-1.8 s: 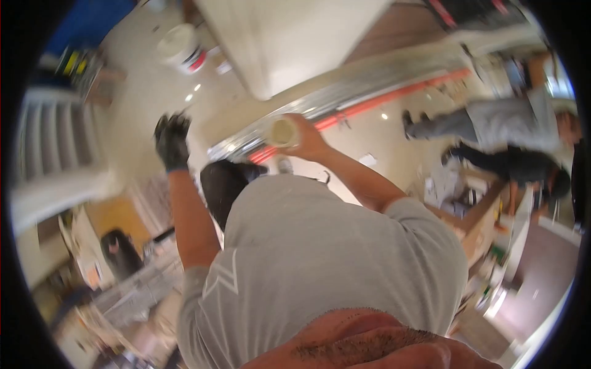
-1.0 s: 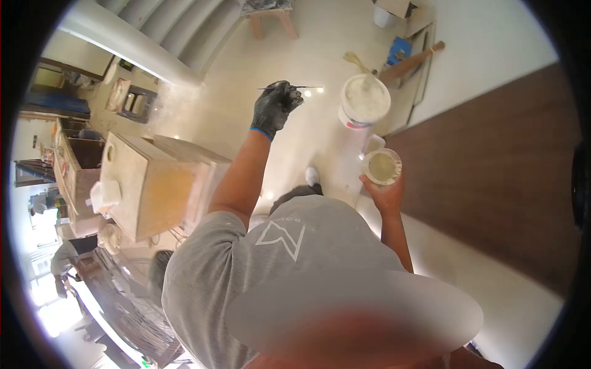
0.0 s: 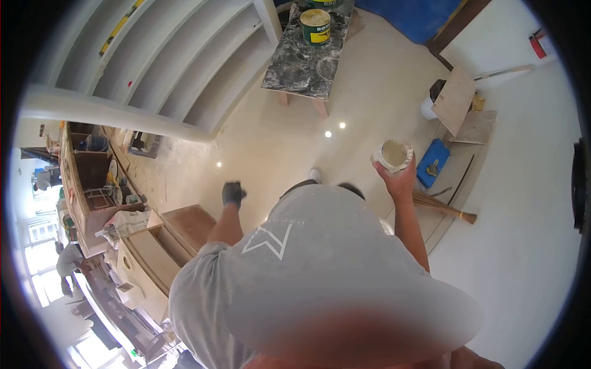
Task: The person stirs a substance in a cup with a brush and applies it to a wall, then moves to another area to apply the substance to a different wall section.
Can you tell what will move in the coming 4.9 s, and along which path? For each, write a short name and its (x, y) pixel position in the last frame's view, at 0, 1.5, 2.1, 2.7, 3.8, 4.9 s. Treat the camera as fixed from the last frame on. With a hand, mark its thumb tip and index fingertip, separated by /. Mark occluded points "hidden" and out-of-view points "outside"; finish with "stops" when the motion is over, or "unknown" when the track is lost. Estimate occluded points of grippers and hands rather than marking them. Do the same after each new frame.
clear plastic cup of white paint: (393, 156) outside hidden hidden hidden hidden
left hand: (241, 186)/(241, 186) outside unknown
right hand: (373, 164)/(399, 144) outside unknown

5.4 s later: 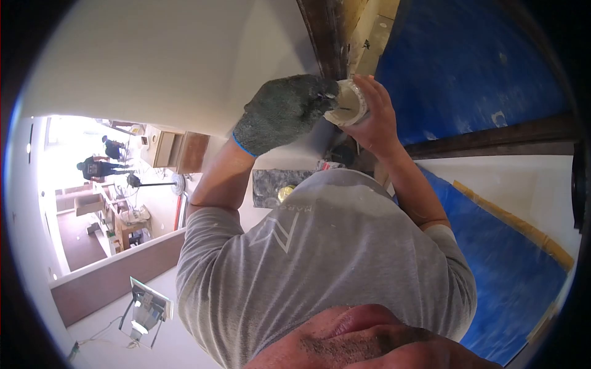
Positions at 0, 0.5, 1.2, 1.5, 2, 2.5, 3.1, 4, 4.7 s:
clear plastic cup of white paint: (347, 103) (341, 115) (319, 116) (299, 114) (287, 116) (277, 126) (290, 127) (301, 127) (302, 128)
thin purple paintbrush: (328, 99) (334, 126) (277, 106) (248, 110) (221, 121) hidden hidden hidden hidden
left hand: (326, 103)/(329, 92) (322, 129)/(328, 120) (280, 114)/(278, 99) (249, 116)/(245, 103) (220, 122)/(217, 119) unknown
right hand: (338, 117)/(356, 78) (335, 130)/(342, 93) (319, 135)/(325, 95) (302, 133)/(305, 94) (288, 133)/(291, 94) (276, 152)/(278, 108) (286, 154)/(291, 109) (297, 156)/(301, 114) (299, 157)/(302, 115)

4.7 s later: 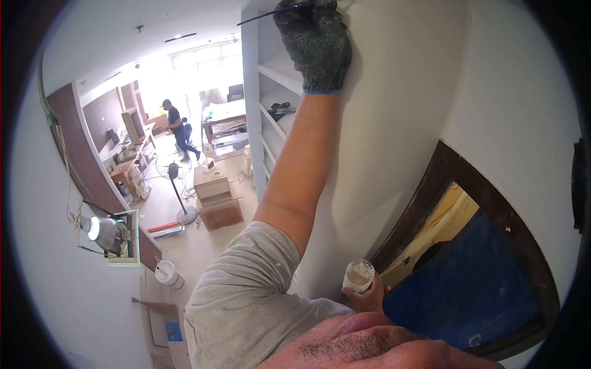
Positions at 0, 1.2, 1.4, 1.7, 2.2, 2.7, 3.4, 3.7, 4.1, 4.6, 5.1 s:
thin purple paintbrush: (288, 9) (309, 5) outside outside (390, 1) (400, 6) outside outside outside hidden hidden
left hand: outside outside outside (392, 6)/outside (410, 10)/outside (414, 11)/(411, 1) (409, 8)/outside (423, 8)/outside (422, 9)/outside (424, 13)/outside (427, 14)/outside

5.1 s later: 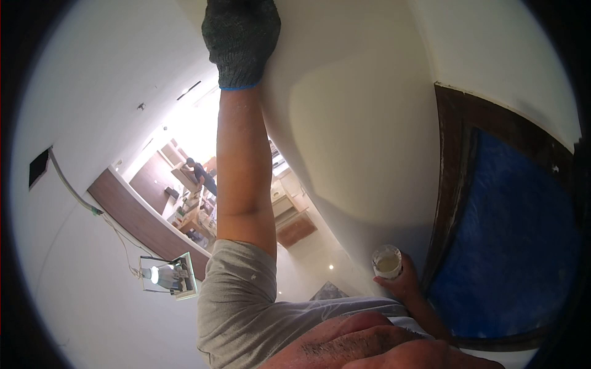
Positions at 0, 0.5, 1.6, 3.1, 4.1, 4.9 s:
clear plastic cup of white paint: (387, 262) hidden (386, 263) (412, 258) (397, 255) (410, 243)
thin purple paintbrush: hidden hidden hidden (362, 230) (375, 239) (350, 213)
left hand: outside outside outside (367, 231)/(369, 216) (372, 241)/(376, 233) (353, 220)/(351, 205)

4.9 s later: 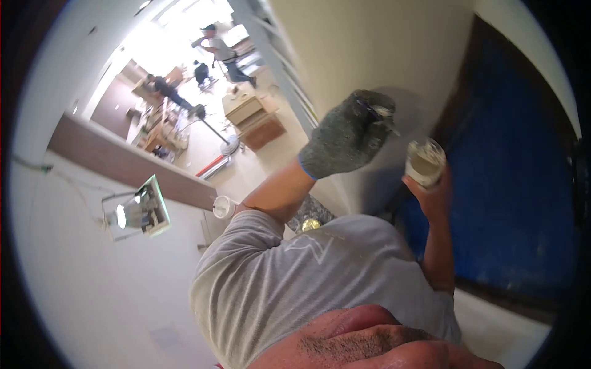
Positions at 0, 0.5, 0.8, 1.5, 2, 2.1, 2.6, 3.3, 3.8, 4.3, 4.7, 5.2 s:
clear plastic cup of white paint: (425, 163) (550, 80) hidden hidden hidden hidden hidden hidden hidden hidden hidden hidden

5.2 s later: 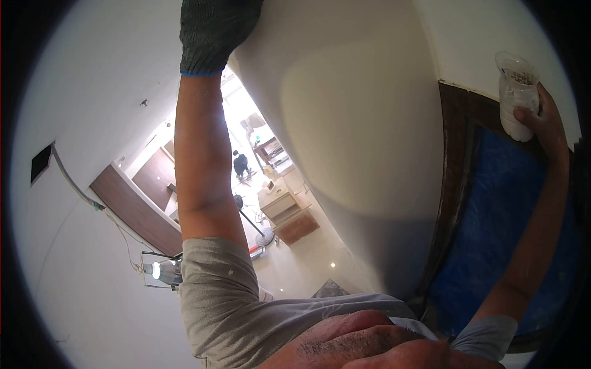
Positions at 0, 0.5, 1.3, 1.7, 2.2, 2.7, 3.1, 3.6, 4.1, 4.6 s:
clear plastic cup of white paint: (518, 98) (519, 98) (517, 98) (517, 98) (518, 97) (517, 99) (396, 169) (264, 199) (304, 178) (308, 179)
thin purple paintbrush: hidden hidden hidden hidden hidden (200, 89) (286, 217) (256, 218) hidden hidden
left hand: outside outside outside outside outside (184, 105)/(187, 86) (316, 235)/(280, 188) (301, 235)/(242, 190) (124, 17)/(140, 3) outside
right hand: (514, 111)/(518, 77) (515, 110)/(520, 78) (513, 109)/(518, 77) (513, 110)/(518, 77) (515, 109)/(517, 78) (513, 109)/(516, 80) (383, 199)/(393, 140) (260, 232)/(266, 178) (299, 211)/(306, 169) (309, 214)/(312, 169)

